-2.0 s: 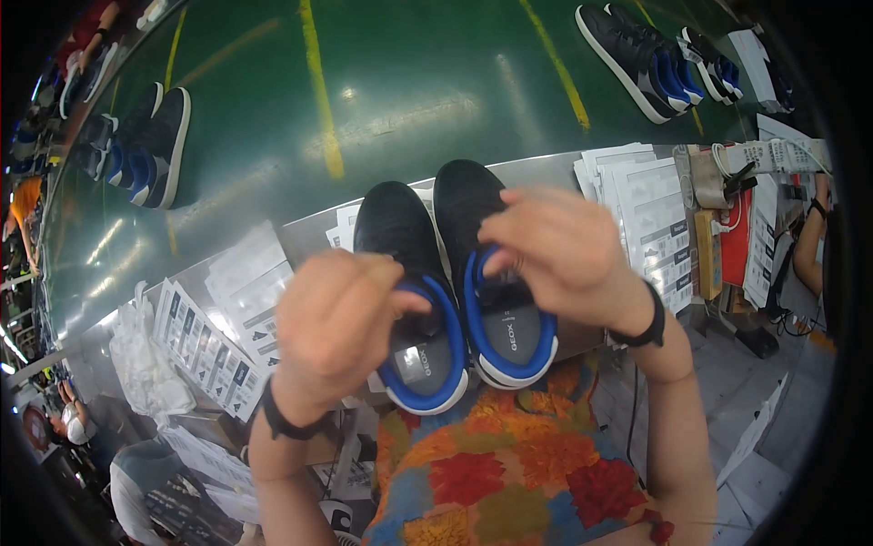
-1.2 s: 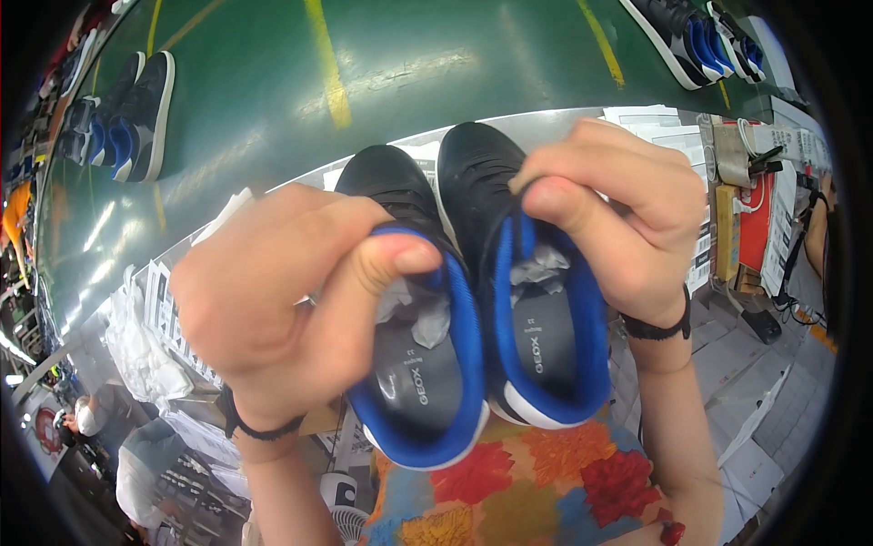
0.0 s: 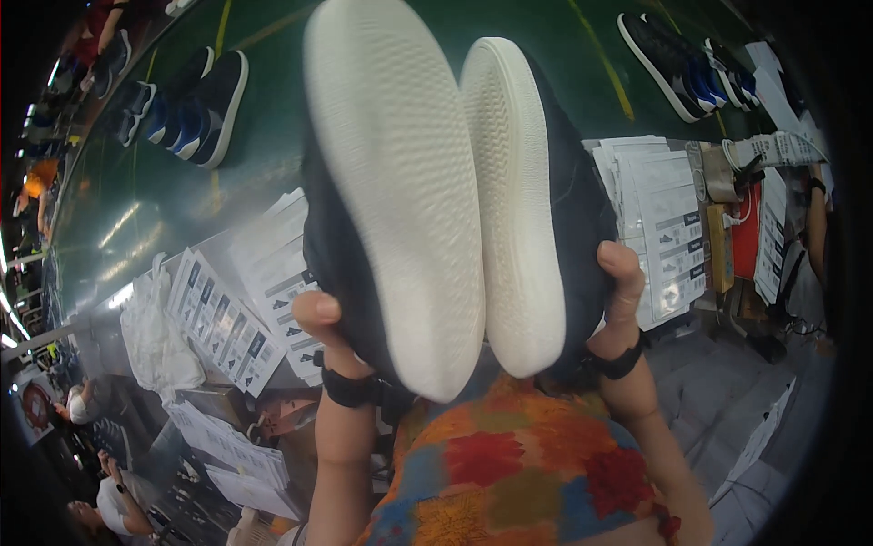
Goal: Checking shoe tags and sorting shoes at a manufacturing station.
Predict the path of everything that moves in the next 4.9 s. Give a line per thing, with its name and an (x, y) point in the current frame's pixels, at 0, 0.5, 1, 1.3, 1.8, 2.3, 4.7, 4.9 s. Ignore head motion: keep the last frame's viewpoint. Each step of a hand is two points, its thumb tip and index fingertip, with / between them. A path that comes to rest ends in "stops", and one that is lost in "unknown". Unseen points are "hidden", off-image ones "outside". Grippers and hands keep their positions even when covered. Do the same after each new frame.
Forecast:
black sneaker with blue lining: (389, 205) (781, 215) stops
black sneaker with blue lining: (535, 212) (782, 262) stops
black sneaker with blue lining: (180, 96) (180, 96) (180, 96) (180, 96) (180, 96) (180, 96) (180, 96) (245, 40)
black sneaker with blue lining: (214, 109) (214, 109) (214, 109) (214, 109) (214, 109) (214, 109) (214, 109) (298, 51)
barcode shoe label: hidden (298, 282) (298, 282) (292, 294) (421, 292) (516, 212) hidden hidden
left hand: (352, 278)/(382, 194) (333, 316)/(309, 264) (318, 331)/(279, 265) (317, 330)/(277, 263) (304, 335)/(263, 270) (310, 327)/(278, 261) (270, 123)/(260, 91) (272, 118)/(263, 83)
right hand: (598, 247)/(560, 197) (487, 351)/(472, 299) (371, 294)/(358, 249) (353, 302)/(336, 278) (465, 265)/(503, 229) (458, 312)/(479, 243) unknown

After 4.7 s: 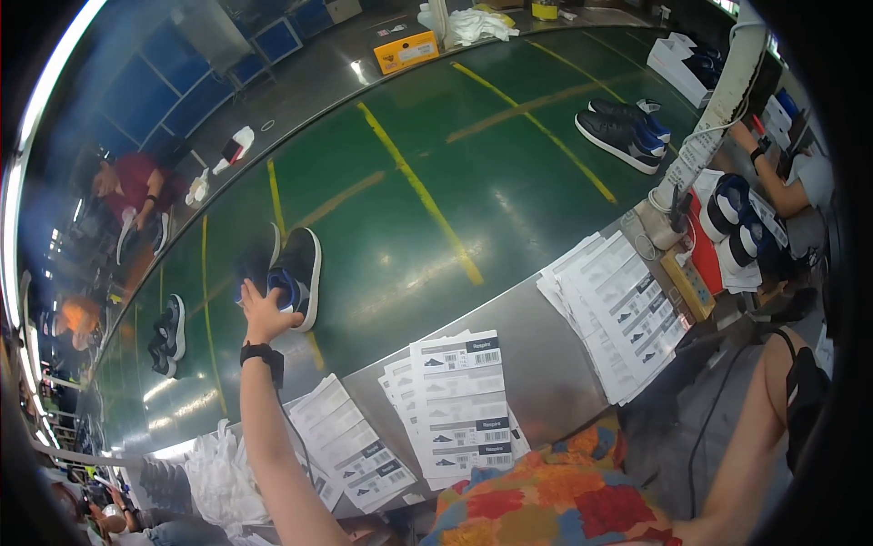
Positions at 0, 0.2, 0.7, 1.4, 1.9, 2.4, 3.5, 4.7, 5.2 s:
black sneaker with blue lining: (256, 262) (264, 257) (282, 292) (316, 312) (422, 382) (436, 410) (419, 418) (350, 376) (403, 353)
black sneaker with blue lining: (299, 277) (306, 272) (317, 284) (365, 301) (481, 380) (482, 384) (481, 375) (472, 308) (507, 318)
left hand: (299, 320)/(285, 294) (299, 317)/(285, 287) (299, 295)/(293, 301) (370, 349)/(346, 331) (498, 463)/(477, 445) (449, 443)/(433, 420) (396, 341)/(391, 344) (335, 433)/(312, 387) (376, 381)/(396, 357)

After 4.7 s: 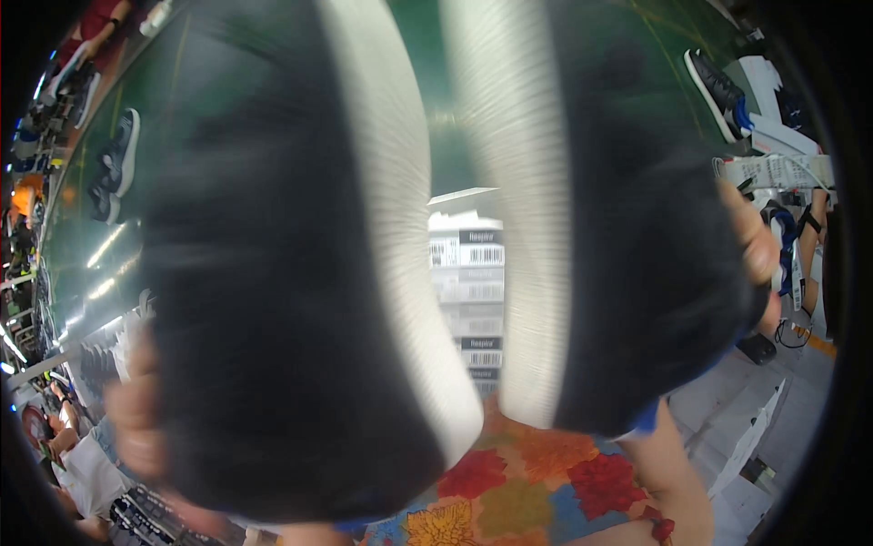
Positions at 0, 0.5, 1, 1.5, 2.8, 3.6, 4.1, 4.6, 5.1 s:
black sneaker with blue lining: (307, 273) (375, 231) (378, 228) (376, 224) (352, 114) stops
black sneaker with blue lining: (614, 232) (552, 231) (536, 220) (522, 212) (426, 110) stops
left hand: (287, 399)/(243, 307) (335, 266)/(367, 234) (332, 280)/(379, 241) (326, 270)/(385, 220) (239, 329)/(225, 302) (253, 409)/(252, 409) (294, 402)/(252, 397) (298, 410)/(271, 407) (299, 413)/(275, 409)
right hand: (670, 313)/(664, 222) (600, 225)/(524, 204) unknown

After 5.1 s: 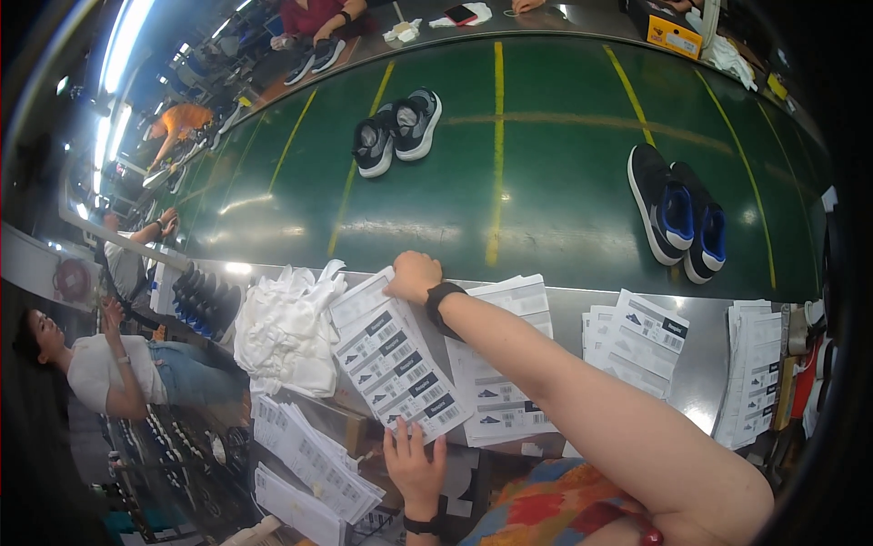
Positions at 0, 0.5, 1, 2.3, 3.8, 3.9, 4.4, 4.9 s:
mostly peeled label sheet: (362, 293) (402, 190) (541, 309) (372, 370) (452, 356) stops
barcode shoe label: hidden hidden hidden (789, 295) (756, 315) (734, 325) (745, 374) (745, 373)
left hand: (439, 440)/(416, 426) (436, 416)/(400, 401) (498, 358)/(500, 354) (327, 376)/(333, 374) (590, 378)/(599, 327) (640, 392)/(650, 339) (693, 383)/(693, 395) (688, 373)/(687, 390)
right hand: (388, 287)/(397, 273) (445, 153)/(456, 151) (593, 262)/(610, 222) (802, 298)/(794, 304) (716, 346)/(720, 344) (683, 371)/(694, 361) (707, 378)/(725, 336) (722, 377)/(720, 373)

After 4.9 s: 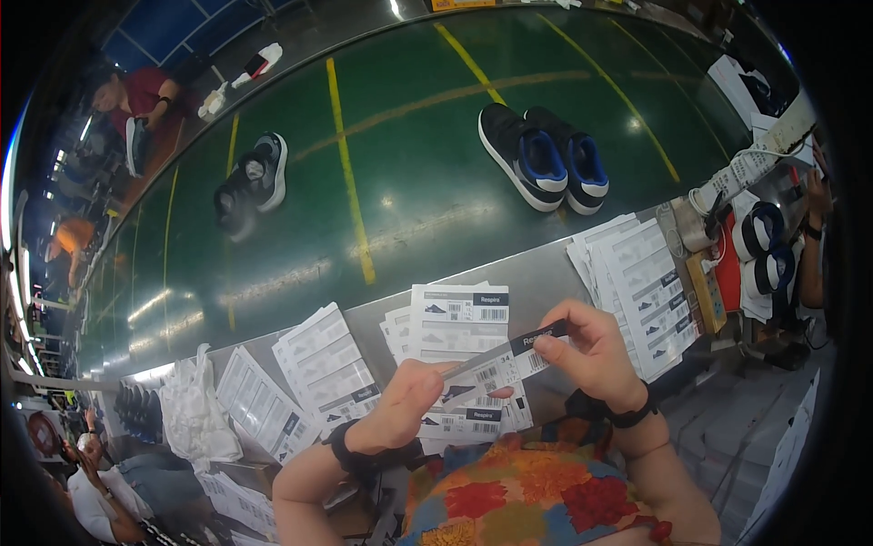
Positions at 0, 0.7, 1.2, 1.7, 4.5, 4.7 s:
gray striped sneaker: (235, 202) (235, 202) (235, 202) (270, 213) (401, 332) (384, 304)
gray striped sneaker: (266, 171) (266, 171) (266, 171) (299, 191) (525, 307) (517, 282)
barcode shoe label: (502, 362) (590, 134) (617, 133) stops
left hand: (439, 372)/(496, 371) (454, 351)/(436, 293) (285, 213)/(253, 171) (288, 198)/(283, 206) (376, 350)/(354, 271) (444, 371)/(420, 305)
right hand: (537, 345)/(538, 339) (592, 133)/(606, 129) (614, 304)/(624, 254) (610, 325)/(625, 274) (554, 314)/(538, 235) (549, 289)/(526, 250)

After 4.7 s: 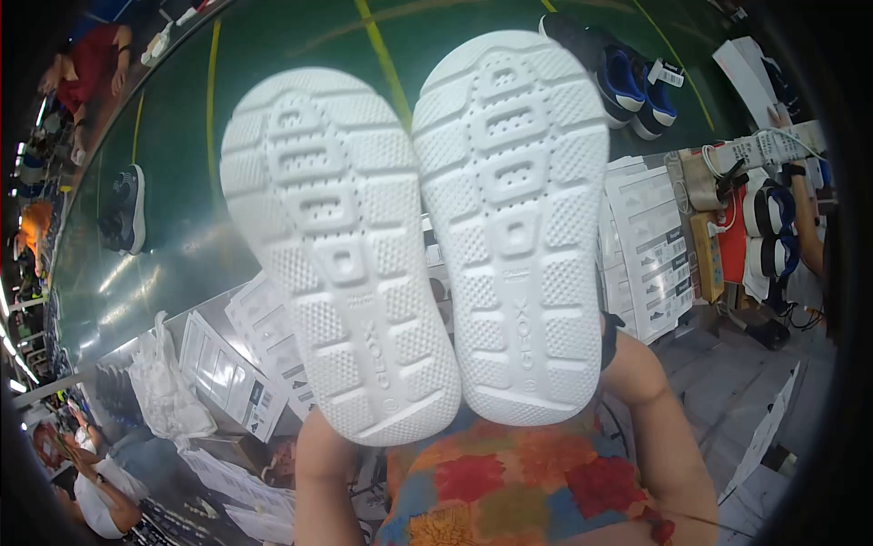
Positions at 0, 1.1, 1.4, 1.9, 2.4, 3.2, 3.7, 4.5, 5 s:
gray striped sneaker: (341, 257) (389, 107) stops
gray striped sneaker: (516, 225) (457, 93) stops
gray striped sneaker: (113, 214) (113, 214) (113, 214) (113, 214) (113, 214) (113, 214) (117, 191) (360, 305) (384, 356)
gray striped sneaker: (131, 209) (131, 209) (131, 209) (131, 209) (131, 209) (131, 209) (135, 193) (448, 278) (477, 329)
barcode shoe label: hidden (652, 240) (652, 240) (644, 246) (692, 270) (487, 47) (499, 63) (503, 43) (503, 43)
left hand: (425, 349)/(389, 262) (560, 249)/(577, 198) (625, 273)/(638, 226) (617, 287)/(627, 222) (611, 281)/(623, 216) (178, 223)/(147, 204) (145, 216)/(120, 222) (473, 404)/(452, 378) (397, 310)/(380, 295)
right hand: (562, 242)/(531, 185) (679, 294)/(682, 280) (683, 247)/(685, 234) (669, 253)/(670, 240) (724, 291)/(728, 283) (496, 51)/(517, 46) (536, 51)/(557, 25) (469, 360)/(464, 277) (465, 270)/(464, 258)

